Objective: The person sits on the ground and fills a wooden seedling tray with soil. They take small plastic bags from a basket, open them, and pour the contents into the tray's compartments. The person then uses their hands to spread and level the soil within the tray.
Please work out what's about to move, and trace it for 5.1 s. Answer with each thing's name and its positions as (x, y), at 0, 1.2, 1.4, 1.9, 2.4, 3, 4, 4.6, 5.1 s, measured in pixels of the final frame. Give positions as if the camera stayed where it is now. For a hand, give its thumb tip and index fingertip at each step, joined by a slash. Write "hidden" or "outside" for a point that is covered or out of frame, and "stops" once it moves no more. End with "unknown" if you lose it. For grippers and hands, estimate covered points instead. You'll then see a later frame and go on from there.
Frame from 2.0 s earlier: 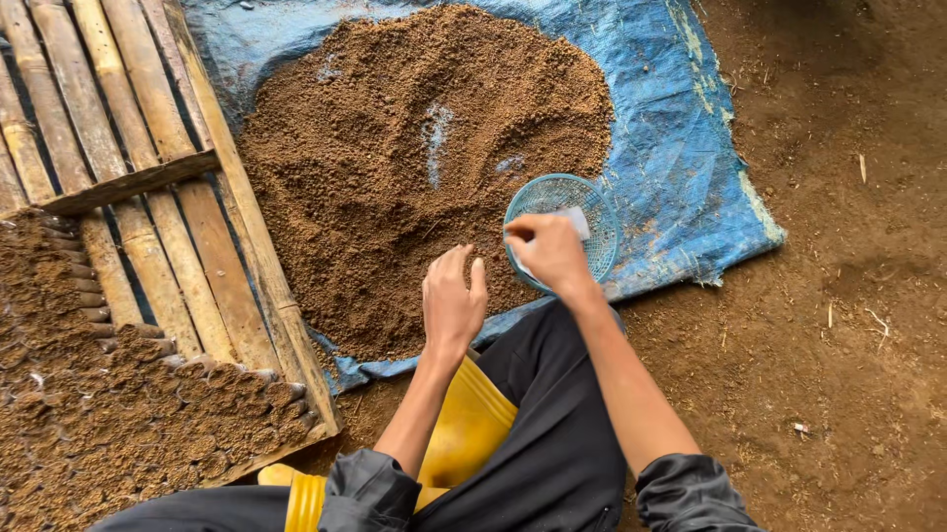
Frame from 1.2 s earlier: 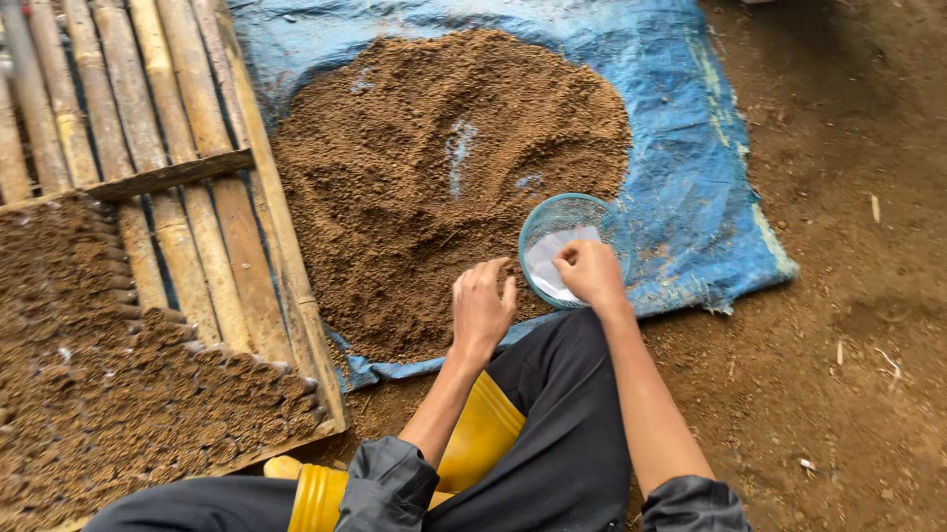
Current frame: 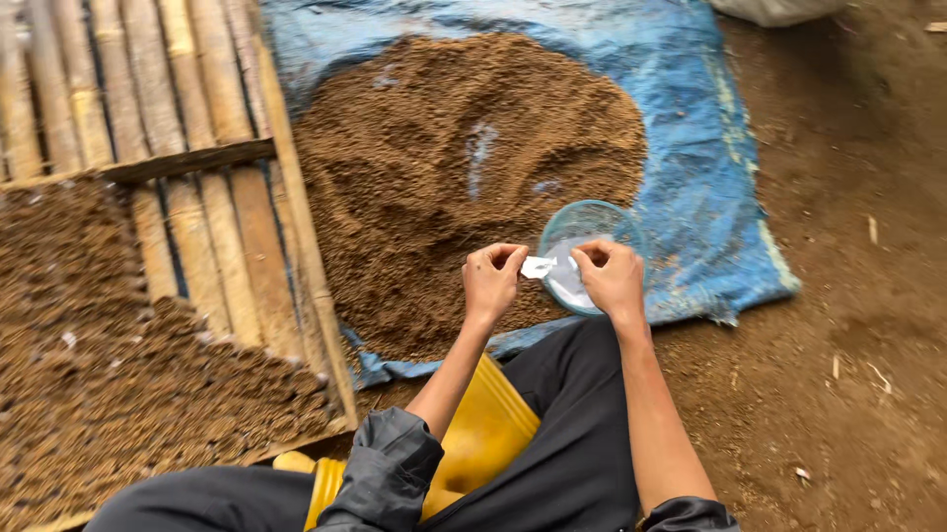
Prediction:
small clear plastic bag: (537, 267) (402, 337) (401, 333) (396, 329) (406, 312) (398, 317) (408, 333) (404, 315) (401, 308)
left hand: (524, 251)/(525, 251) (391, 324)/(395, 328) (392, 316)/(393, 328) (393, 306)/(394, 319) (395, 307)/(398, 305) (387, 312)/(393, 304) (416, 349)/(407, 353) (398, 313)/(398, 317) (385, 313)/(385, 286)
right hand: (571, 253)/(576, 249) (393, 322)/(392, 324) (395, 329)/(397, 325) (392, 322)/(397, 320) (401, 296)/(405, 300) (396, 306)/(398, 302) (392, 320)/(391, 312) (405, 305)/(407, 297) (413, 301)/(413, 293)

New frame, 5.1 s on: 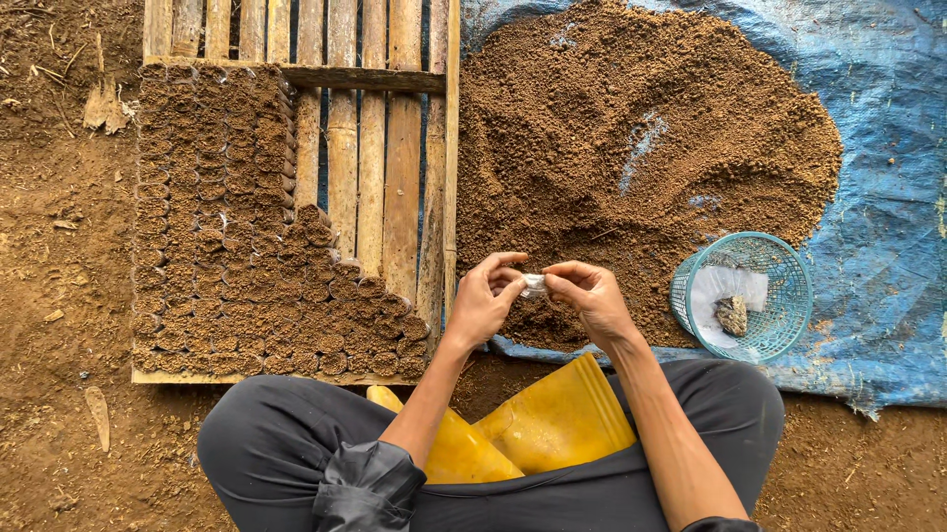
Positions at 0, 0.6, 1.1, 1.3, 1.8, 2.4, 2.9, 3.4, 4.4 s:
left hand: (520, 285)/(526, 257) (535, 282)/(511, 266) (518, 283)/(516, 249) (527, 274)/(505, 253) (509, 284)/(508, 284) (510, 283)/(506, 285) (509, 284)/(510, 282) stops
right hand: (546, 281)/(546, 271) (542, 278)/(546, 264) (547, 271)/(551, 261) (539, 278)/(544, 265) (542, 314)/(568, 275) (521, 329)/(527, 272) (552, 311)/(537, 300) (556, 281)/(540, 259) (536, 288)/(526, 274)

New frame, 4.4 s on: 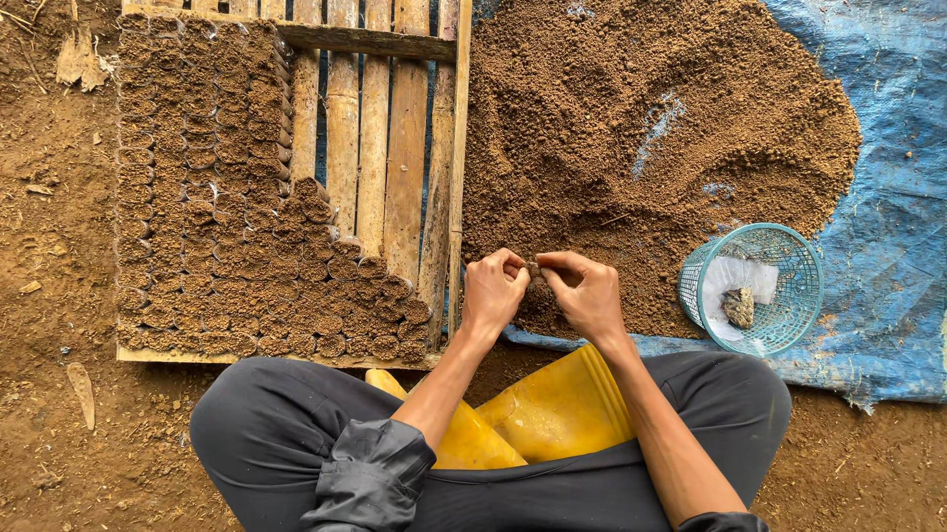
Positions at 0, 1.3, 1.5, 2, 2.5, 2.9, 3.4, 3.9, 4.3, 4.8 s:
right hand: (545, 275)/(535, 260) (549, 293)/(540, 281) (554, 287)/(545, 278) (565, 283)/(544, 256) (539, 276)/(547, 262) (543, 272)/(540, 271) (551, 315)/(555, 286) (561, 283)/(564, 274) (560, 272)/(549, 253) (555, 272)/(543, 259)

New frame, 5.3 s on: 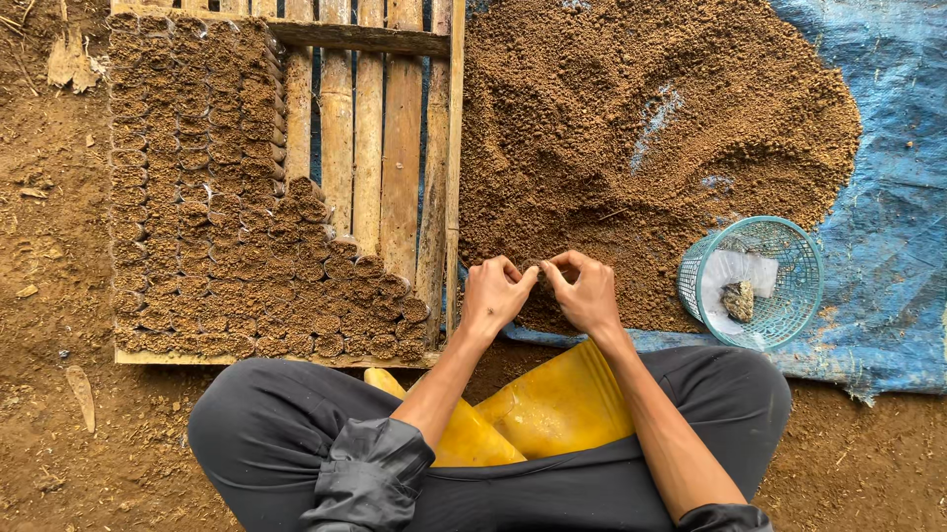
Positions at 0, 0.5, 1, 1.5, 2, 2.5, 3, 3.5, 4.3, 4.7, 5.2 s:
right hand: (546, 267)/(545, 269) (565, 314)/(589, 289) (553, 300)/(559, 258) (552, 296)/(540, 285) (555, 261)/(547, 256) (561, 277)/(539, 262) (549, 265)/(550, 269) (551, 303)/(557, 262) (539, 306)/(537, 270) (557, 265)/(555, 257) (539, 267)/(539, 257)

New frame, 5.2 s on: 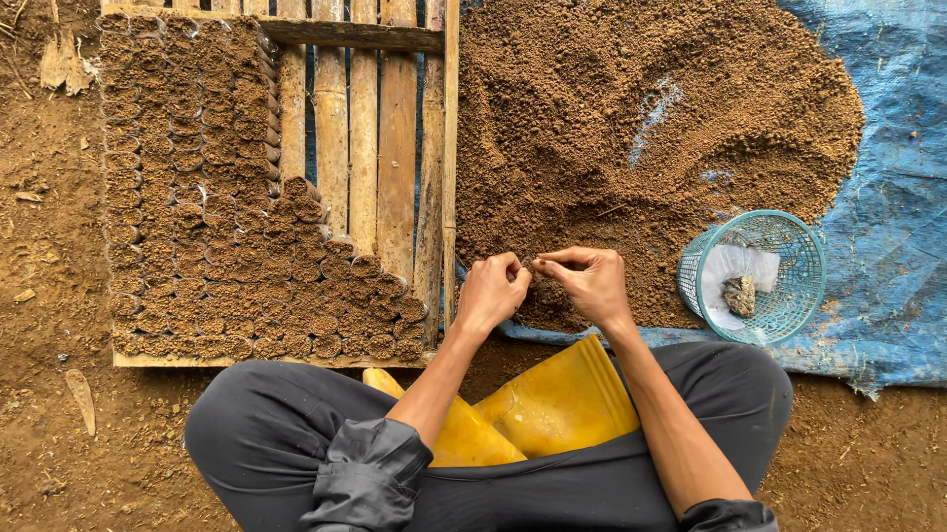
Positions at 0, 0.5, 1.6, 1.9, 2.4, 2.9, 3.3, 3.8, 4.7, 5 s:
right hand: (538, 264)/(538, 254) (556, 274)/(533, 256) (543, 271)/(541, 270) (549, 265)/(548, 271) (550, 312)/(548, 277) (562, 272)/(556, 266) (557, 278)/(541, 260) (544, 269)/(539, 264) (545, 278)/(541, 276) (548, 276)/(542, 275)

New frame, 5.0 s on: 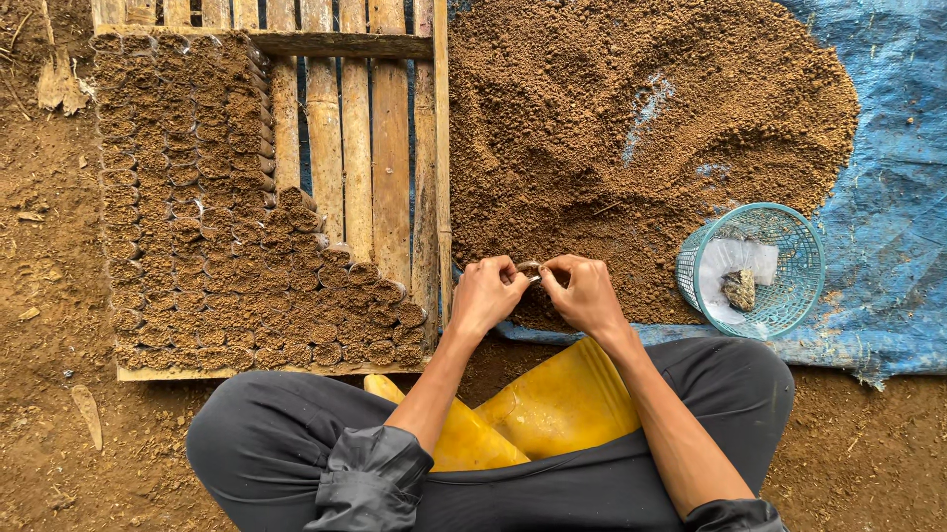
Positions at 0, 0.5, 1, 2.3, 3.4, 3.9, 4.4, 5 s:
left hand: (521, 283)/(516, 295) (517, 282)/(510, 297) (518, 285)/(510, 297) (514, 286)/(513, 295) (516, 280)/(509, 293) (525, 296)/(526, 268) stops
right hand: (544, 277)/(539, 276) (540, 275)/(536, 270) (548, 301)/(537, 282) (541, 273)/(525, 262) (537, 271)/(534, 270) (534, 276)/(534, 274) (554, 317)/(548, 276) (555, 281)/(546, 269)

